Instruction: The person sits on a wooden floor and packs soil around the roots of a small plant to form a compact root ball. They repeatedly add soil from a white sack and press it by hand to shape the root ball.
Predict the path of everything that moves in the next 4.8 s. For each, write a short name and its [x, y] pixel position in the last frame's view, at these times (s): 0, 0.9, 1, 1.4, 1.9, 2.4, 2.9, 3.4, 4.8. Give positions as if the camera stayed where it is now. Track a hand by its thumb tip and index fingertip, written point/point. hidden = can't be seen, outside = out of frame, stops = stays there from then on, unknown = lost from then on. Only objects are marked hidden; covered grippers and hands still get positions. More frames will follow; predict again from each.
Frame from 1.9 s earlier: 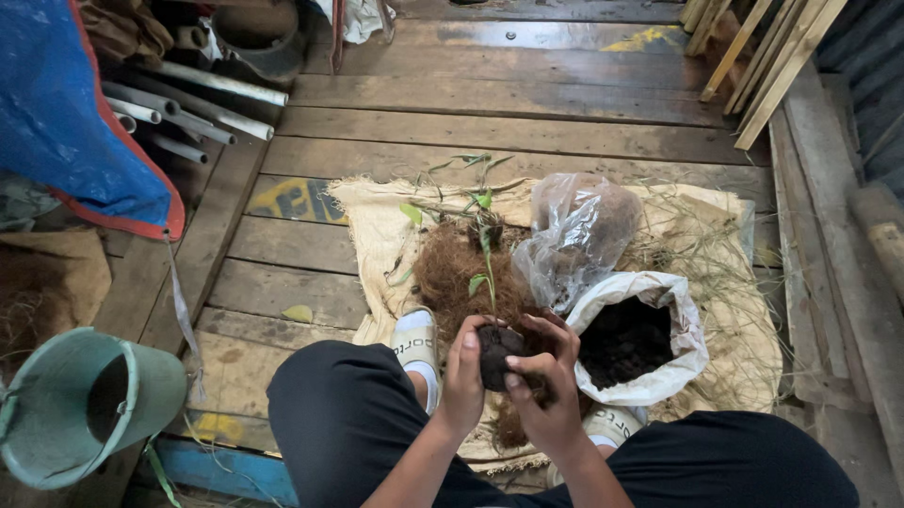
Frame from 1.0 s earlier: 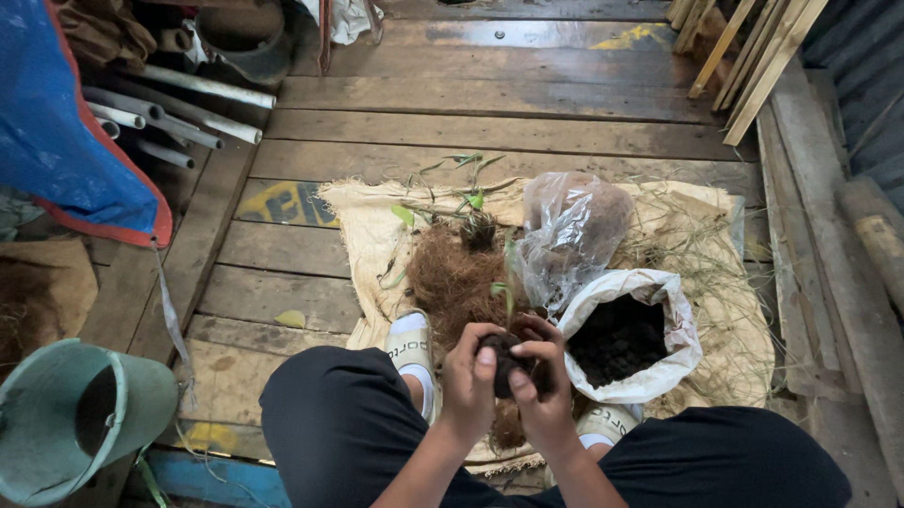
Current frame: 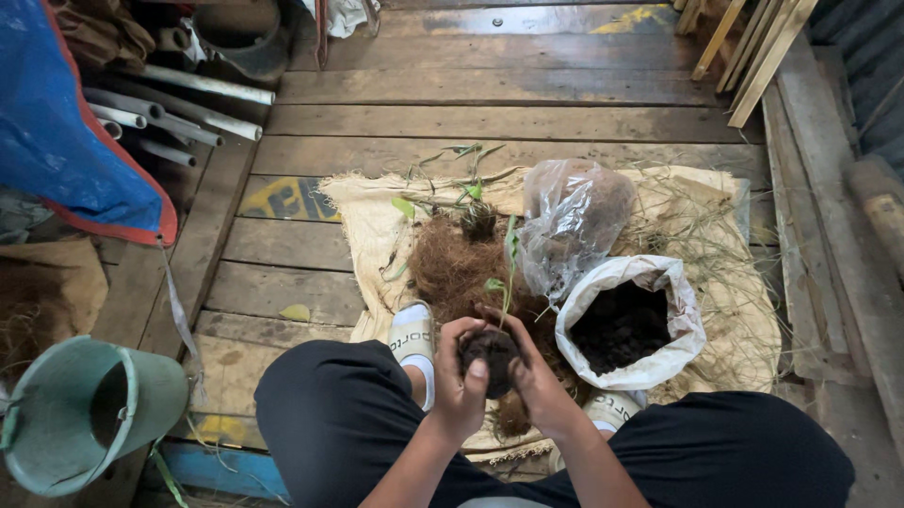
dark soil root ball with seedling: [489, 360] [493, 351] [496, 354] [500, 358] [499, 362] [498, 356] [507, 354] [509, 344] [503, 333]
left hand: [481, 361]/[479, 326] [486, 347]/[486, 324] [492, 350]/[492, 334] [493, 354]/[496, 340] [497, 363]/[491, 337] [495, 357]/[488, 336] [481, 341]/[492, 329] [533, 363]/[501, 321] [477, 323]/[476, 297]
right hand: [524, 364]/[486, 314] [513, 359]/[498, 317] [507, 364]/[496, 320] [509, 366]/[494, 320] [513, 360]/[495, 328] [523, 343]/[499, 326] [535, 350]/[513, 324] [560, 334]/[517, 316] [551, 329]/[518, 310]

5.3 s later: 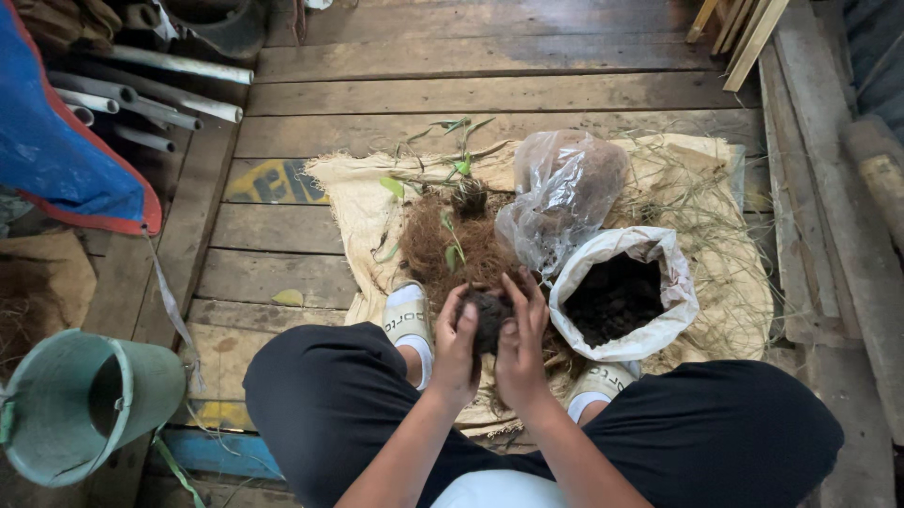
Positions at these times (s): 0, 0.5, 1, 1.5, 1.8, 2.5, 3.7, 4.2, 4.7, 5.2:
dark soil root ball with seedling: [484, 319] [479, 320] [468, 321] [477, 343] [481, 343] [467, 341] [488, 304] [447, 329] [460, 324] [498, 329]
left hand: [468, 305]/[481, 289] [466, 306]/[472, 286] [438, 300]/[462, 287] [435, 306]/[483, 313] [439, 306]/[488, 314] [434, 331]/[466, 309] [449, 295]/[464, 272] [403, 297]/[446, 297] [397, 296]/[457, 287] [474, 302]/[494, 296]
right hand: [515, 322]/[504, 278] [500, 319]/[504, 302] [512, 318]/[512, 292] [501, 327]/[526, 298] [516, 324]/[526, 292] [521, 331]/[509, 316] [479, 337]/[513, 285] [453, 366]/[474, 324] [522, 331]/[508, 299] [559, 305]/[534, 274]

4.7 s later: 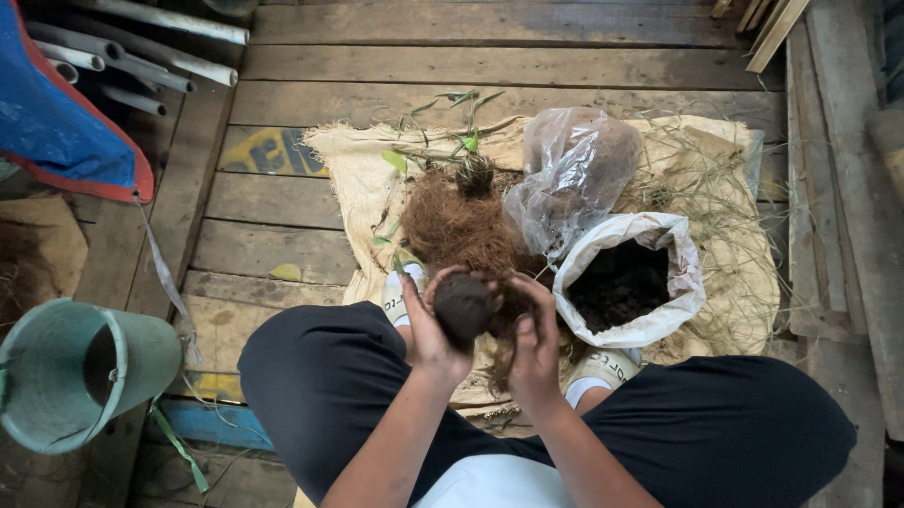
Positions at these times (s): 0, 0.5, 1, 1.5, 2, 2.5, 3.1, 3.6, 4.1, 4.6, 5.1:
dark soil root ball with seedling: [463, 306] [502, 313] [500, 322] [534, 311] [536, 286] [548, 298] [539, 289] [536, 285] [541, 296] [543, 295] [549, 297]
left hand: [399, 276]/[462, 268] [478, 284]/[498, 278] [444, 306]/[460, 250] [463, 306]/[484, 279] [528, 318]/[504, 272] [537, 325]/[523, 290] [516, 303]/[510, 276] [535, 313]/[510, 274] [537, 326]/[518, 278] [469, 263]/[498, 243] [542, 278]/[559, 266]
right hand: [528, 315]/[514, 282] [566, 290]/[541, 258] [495, 332]/[496, 268] [536, 294]/[537, 275] [571, 278]/[543, 245] [589, 284]/[551, 264] [577, 271]/[550, 252] [557, 274]/[546, 254] [565, 280]/[545, 250] [517, 295]/[531, 277] [654, 290]/[634, 250]

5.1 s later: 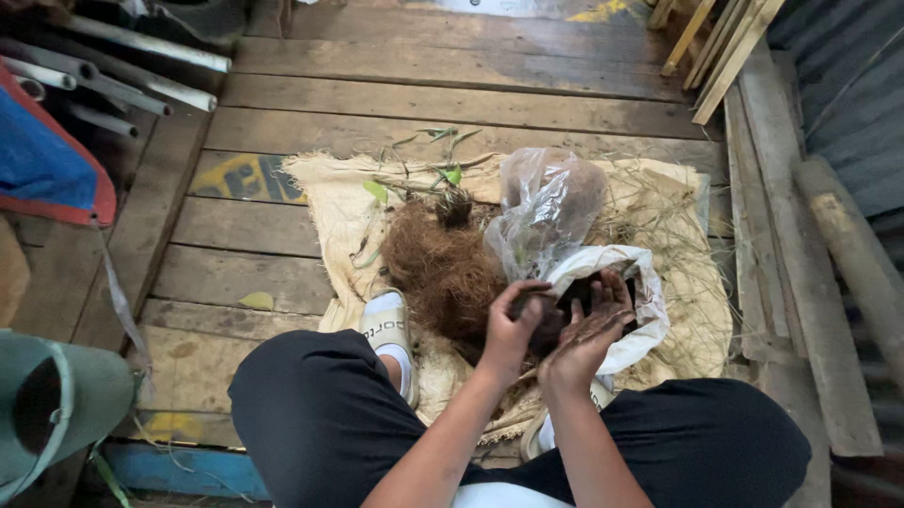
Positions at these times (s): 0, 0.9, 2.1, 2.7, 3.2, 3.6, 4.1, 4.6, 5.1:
dark soil root ball with seedling: [540, 322] [499, 288] [489, 306] [494, 300] [503, 301] [505, 302] [509, 300] [507, 304] [489, 296]
left hand: [535, 304]/[547, 293] [480, 268]/[494, 266] [450, 272]/[489, 281] [465, 271]/[492, 276] [480, 272]/[500, 279] [477, 274]/[500, 281] [493, 281]/[508, 272] [493, 284]/[507, 279] [463, 273]/[486, 269]
right hand: [637, 316]/[615, 278] [503, 325]/[528, 280] [500, 324]/[510, 295] [505, 324]/[515, 295] [504, 323]/[515, 305] [504, 320]/[512, 307] [518, 320]/[531, 290] [511, 323]/[511, 310] [537, 307]/[537, 291]

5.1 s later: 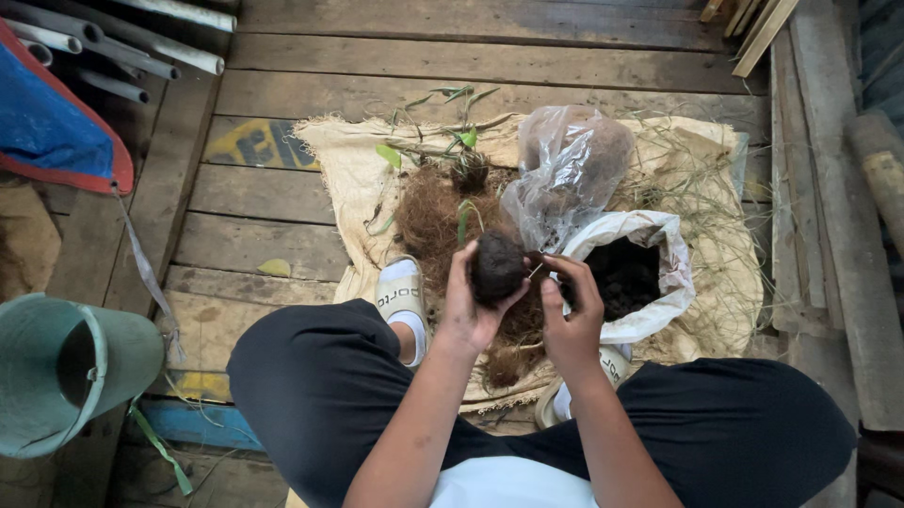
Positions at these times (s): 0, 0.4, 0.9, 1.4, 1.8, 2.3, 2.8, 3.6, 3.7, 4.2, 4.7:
dark soil root ball with seedling: [497, 268] [497, 271] [493, 269] [503, 269] [512, 265] [539, 262] [528, 271] stops
left hand: [469, 244]/[494, 239] [471, 241]/[490, 245] [453, 242]/[490, 243] [470, 245]/[506, 247] [491, 252]/[496, 233] [484, 248]/[518, 250] [489, 262]/[520, 249] [511, 269]/[519, 254] [515, 272]/[518, 252] [489, 262]/[508, 243] [499, 263]/[505, 245]
right hand: [547, 280]/[547, 262] [546, 280]/[541, 264] [527, 293]/[529, 261] [523, 294]/[534, 257] [524, 308]/[523, 253] [524, 293]/[561, 241] [526, 286]/[557, 251] [529, 288]/[543, 250] [530, 289]/[543, 250] [534, 286]/[551, 240] [531, 291]/[550, 244]

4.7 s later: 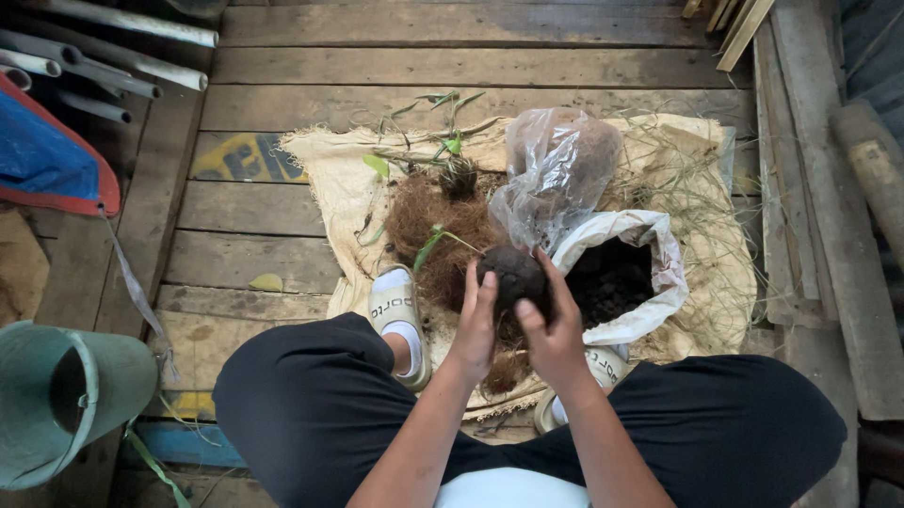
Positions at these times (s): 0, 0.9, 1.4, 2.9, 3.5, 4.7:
left hand: [487, 273]/[494, 254] [482, 274]/[496, 260] [484, 279]/[499, 263] [501, 293]/[502, 261] [507, 293]/[505, 257] [513, 297]/[496, 262]
right hand: [519, 299]/[537, 251] [515, 305]/[530, 256] [519, 297]/[532, 259] [535, 293]/[537, 262] [539, 302]/[541, 260] [526, 300]/[531, 275]

